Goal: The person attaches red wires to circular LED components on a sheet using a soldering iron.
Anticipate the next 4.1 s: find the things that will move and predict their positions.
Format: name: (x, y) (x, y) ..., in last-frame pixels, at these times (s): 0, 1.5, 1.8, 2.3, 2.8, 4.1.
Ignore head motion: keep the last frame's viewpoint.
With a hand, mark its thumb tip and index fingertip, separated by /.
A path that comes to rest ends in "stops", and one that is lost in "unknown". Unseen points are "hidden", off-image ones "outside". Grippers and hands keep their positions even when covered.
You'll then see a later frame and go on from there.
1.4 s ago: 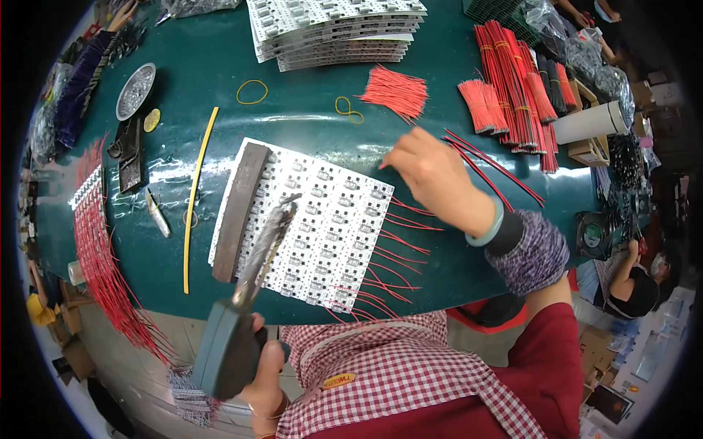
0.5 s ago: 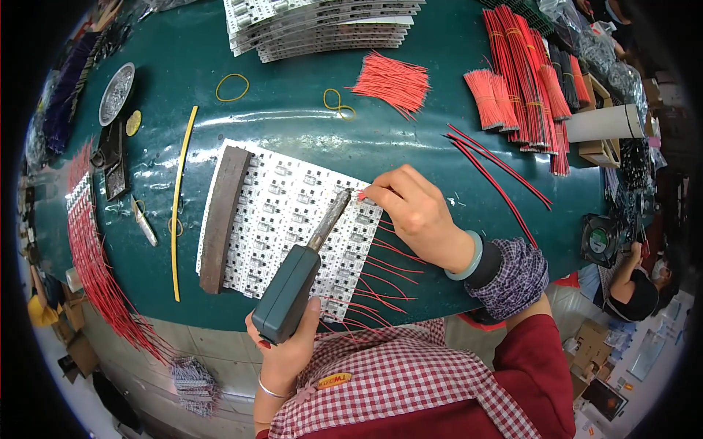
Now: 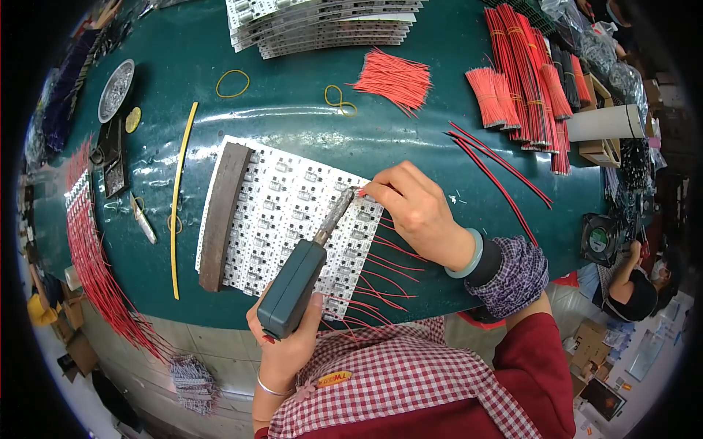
short red wire: (371, 189) (392, 188) stops
right hand: (390, 200)/(370, 189) (377, 216)/(366, 201) (375, 216)/(366, 199) (369, 215)/(365, 200) (373, 219)/(369, 202) (375, 218)/(372, 203)

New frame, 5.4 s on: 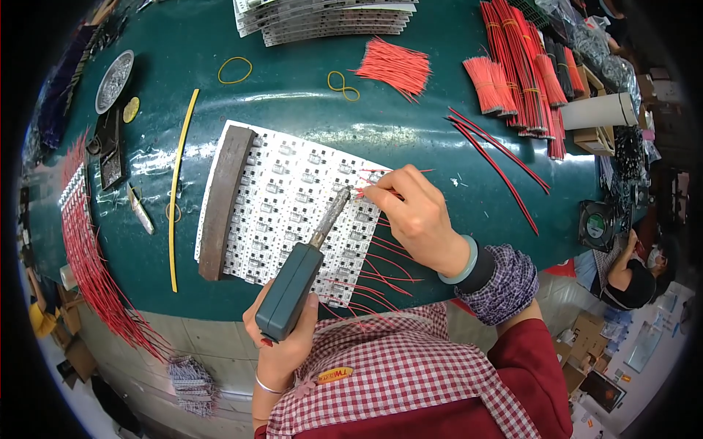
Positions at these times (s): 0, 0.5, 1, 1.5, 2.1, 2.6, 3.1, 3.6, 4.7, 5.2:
dark green soldering gun: (301, 268) (304, 267) (295, 275) (297, 275) (303, 272) (297, 276) (301, 272) (302, 271) (289, 283) (297, 284)
left hand: (311, 295)/(300, 283) (311, 297)/(303, 287) (308, 300)/(298, 286) (309, 300)/(298, 287) (309, 298)/(301, 291) (306, 300)/(297, 290) (308, 298)/(300, 287) (307, 298)/(301, 289) (303, 306)/(290, 292) (306, 310)/(296, 298)
right hand: (386, 202)/(370, 190) (383, 203)/(370, 190) (383, 204)/(371, 190) (373, 214)/(365, 201) (371, 217)/(361, 199) (371, 217)/(362, 200) (374, 219)/(358, 201) (374, 221)/(361, 198) (377, 220)/(365, 208) (380, 218)/(365, 211)

